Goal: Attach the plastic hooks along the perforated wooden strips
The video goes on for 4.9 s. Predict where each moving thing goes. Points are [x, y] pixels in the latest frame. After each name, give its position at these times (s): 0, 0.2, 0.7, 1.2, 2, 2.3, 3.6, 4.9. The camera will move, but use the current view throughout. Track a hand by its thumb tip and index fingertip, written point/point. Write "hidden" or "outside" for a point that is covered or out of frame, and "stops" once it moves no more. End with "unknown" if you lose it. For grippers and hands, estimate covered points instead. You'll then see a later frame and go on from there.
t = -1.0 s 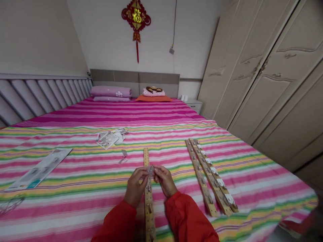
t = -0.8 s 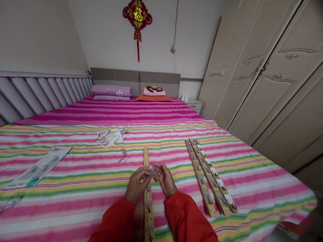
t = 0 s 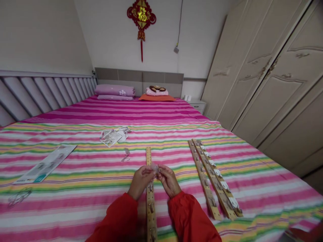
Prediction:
clear plastic hook: [155, 170] [154, 169] [150, 160] [149, 164] stops
left hand: [156, 171]/[152, 171] [156, 168]/[152, 169] [149, 161]/[147, 162] [148, 161]/[147, 163] [148, 159]/[147, 161] [149, 160]/[147, 162] [149, 162]/[149, 157] [149, 163]/[150, 164]
right hand: [159, 170]/[159, 166] [158, 169]/[158, 166] [153, 163]/[153, 163] [152, 163]/[153, 165] [153, 161]/[151, 162] [152, 162]/[152, 164] [151, 162]/[149, 157] [150, 160]/[148, 167]

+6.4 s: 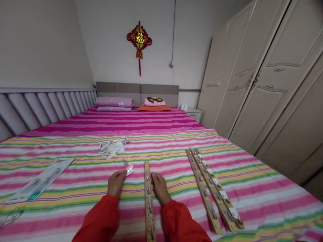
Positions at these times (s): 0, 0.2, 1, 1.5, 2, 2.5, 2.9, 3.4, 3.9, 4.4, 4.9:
clear plastic hook: [129, 170] [138, 169] [146, 170] [147, 169] [147, 164] [147, 165] [147, 166] [146, 165] [148, 166] stops
left hand: [127, 169]/[126, 172] [137, 170]/[135, 171] [144, 170]/[143, 171] [147, 163]/[148, 162] [146, 164]/[145, 164] [146, 166]/[145, 166] [146, 167]/[145, 167] [148, 165]/[144, 168] [149, 162]/[146, 165] [151, 162]/[148, 165] [152, 161]/[149, 165]
right hand: [153, 172]/[152, 180] [154, 172]/[153, 180] [157, 169]/[155, 171] [151, 169]/[152, 170] [149, 165]/[150, 166] [149, 166]/[151, 168] [149, 167]/[152, 168] [148, 168]/[149, 170] [149, 168]/[149, 169] [148, 170]/[148, 165] [146, 170]/[146, 167]

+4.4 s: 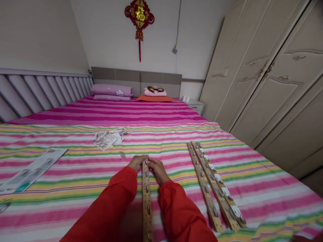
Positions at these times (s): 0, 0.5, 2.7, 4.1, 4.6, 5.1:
perforated wooden strip: [146, 196] [146, 196] [146, 222] [195, 190] stops
left hand: [150, 155]/[146, 158] [151, 155]/[147, 159] [149, 194]/[148, 185] [142, 195]/[139, 184] unknown

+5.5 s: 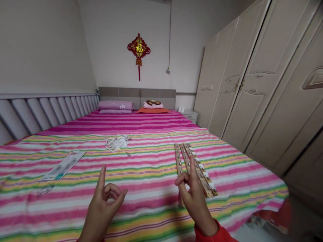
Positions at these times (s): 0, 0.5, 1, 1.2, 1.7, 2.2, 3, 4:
perforated wooden strip: [179, 168] [179, 168] [179, 168] [181, 169] [177, 170] [144, 160] [123, 155] [123, 161]
left hand: [126, 188]/[101, 167] [132, 190]/[112, 174] [142, 209]/[140, 198] [149, 215]/[149, 205] [156, 209]/[159, 209] [148, 185]/[141, 178] [127, 162]/[126, 164] [118, 151]/[116, 153]
right hand: [180, 180]/[190, 157] [175, 189]/[177, 168] [190, 202]/[189, 204] [187, 192]/[182, 196] [182, 190]/[173, 191] [150, 177]/[142, 183] [129, 171]/[123, 173] [134, 179]/[130, 180]

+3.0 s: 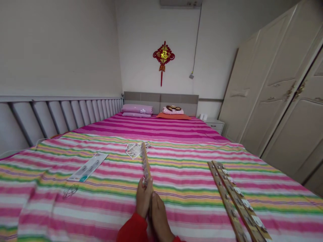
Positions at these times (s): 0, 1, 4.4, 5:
perforated wooden strip: [146, 168] [146, 176] [155, 183] [155, 183]
left hand: [149, 177]/[148, 178] [140, 161]/[137, 162] [156, 184]/[157, 176] [158, 192]/[159, 182]
right hand: [153, 191]/[145, 190] [157, 203]/[151, 200] [160, 204]/[146, 217] outside

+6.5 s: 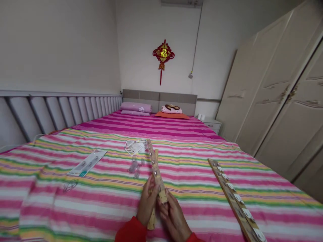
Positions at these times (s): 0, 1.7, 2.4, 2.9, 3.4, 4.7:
perforated wooden strip: [156, 169] [146, 176] [149, 180] hidden hidden [160, 181]
left hand: [157, 185]/[154, 175] [139, 156]/[140, 158] [135, 153]/[133, 150] [131, 154]/[134, 158] [140, 163]/[142, 159] [162, 190]/[161, 179]
right hand: [166, 189]/[162, 196] [152, 198]/[147, 192] [161, 206]/[156, 200] unknown

